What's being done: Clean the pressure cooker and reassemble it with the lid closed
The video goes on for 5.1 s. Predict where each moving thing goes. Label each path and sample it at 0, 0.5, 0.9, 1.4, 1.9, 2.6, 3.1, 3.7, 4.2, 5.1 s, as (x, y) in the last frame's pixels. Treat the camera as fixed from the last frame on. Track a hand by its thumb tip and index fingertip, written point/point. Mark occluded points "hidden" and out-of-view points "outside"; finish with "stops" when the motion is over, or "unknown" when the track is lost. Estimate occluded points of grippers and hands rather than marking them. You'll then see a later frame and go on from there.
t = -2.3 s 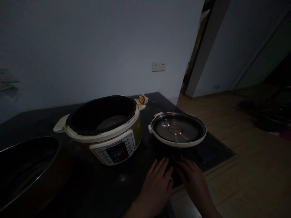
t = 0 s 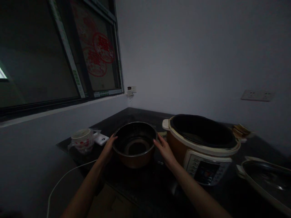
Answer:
brown inner pot with black lining: (135, 144) (140, 121) (207, 98) (212, 113) (206, 116) (203, 124) (200, 126) (199, 128) stops
right hand: (153, 139)/(154, 131) (177, 122)/(175, 103) (266, 92)/(256, 78) (267, 104)/(254, 97) (252, 107)/(237, 104) (243, 119)/(229, 116) (238, 123)/(225, 123) (230, 124)/(222, 130) (227, 127)/(221, 129) outside

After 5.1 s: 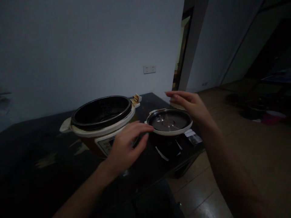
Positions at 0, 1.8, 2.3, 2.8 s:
cream and brown cooker lid: (169, 122) (176, 108) (191, 96) (196, 82)
left hand: (145, 134)/(153, 129) (155, 117)/(155, 116) (159, 110)/(160, 110) (158, 108)/(162, 105)
right hand: (172, 96)/(167, 93) (203, 97)/(197, 98) (191, 105)/(188, 105) unknown

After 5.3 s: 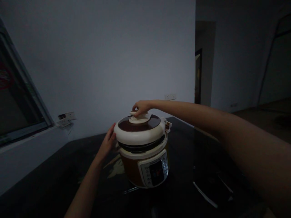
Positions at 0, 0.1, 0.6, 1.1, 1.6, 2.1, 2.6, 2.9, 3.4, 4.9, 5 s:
cream and brown cooker lid: (140, 128) (140, 129) (141, 131) (142, 133) (142, 134) (142, 134) (143, 135) (143, 136) stops
right hand: (135, 117)/(133, 112) (135, 118)/(133, 113) (137, 121)/(134, 116) (137, 123)/(135, 118) (136, 124)/(134, 119) (136, 124)/(134, 118) (137, 126)/(133, 120) (137, 126)/(134, 121) (126, 124)/(134, 121) (129, 125)/(132, 123) (130, 125)/(132, 123)

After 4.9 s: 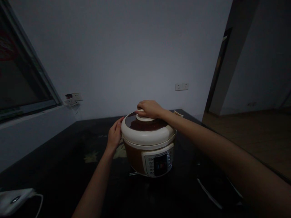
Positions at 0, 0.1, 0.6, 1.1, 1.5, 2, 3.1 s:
left hand: (121, 121)/(124, 118) (121, 121)/(124, 118) (121, 121)/(124, 118) (122, 121)/(125, 118) (119, 121)/(123, 119) (116, 130)/(119, 126) (122, 129)/(126, 126)
right hand: (136, 112)/(139, 110) (136, 112)/(138, 111) (136, 113)/(138, 111) (135, 114)/(138, 111) (150, 95)/(148, 90) (187, 120)/(184, 120) (175, 117)/(168, 117)

